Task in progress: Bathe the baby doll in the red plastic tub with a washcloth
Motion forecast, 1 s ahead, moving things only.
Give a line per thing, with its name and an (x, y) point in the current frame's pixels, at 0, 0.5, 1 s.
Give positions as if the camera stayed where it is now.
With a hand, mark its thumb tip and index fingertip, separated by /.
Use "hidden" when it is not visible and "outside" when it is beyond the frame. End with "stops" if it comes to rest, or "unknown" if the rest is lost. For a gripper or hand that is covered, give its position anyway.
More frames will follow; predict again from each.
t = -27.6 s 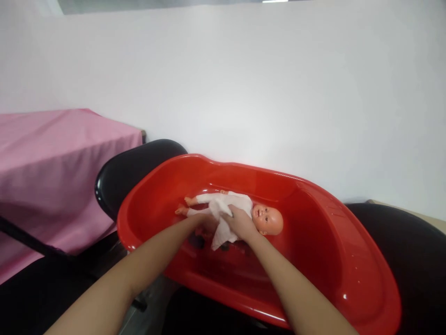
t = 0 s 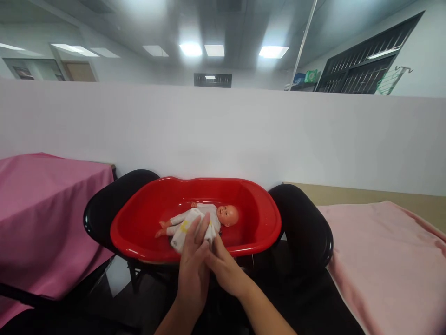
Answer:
white washcloth: (190, 230) (228, 192) hidden
left hand: (205, 236)/(199, 218) (224, 211)/(224, 209) (225, 220)/(227, 209)
right hand: (203, 244)/(199, 223) (227, 192)/(225, 194) unknown

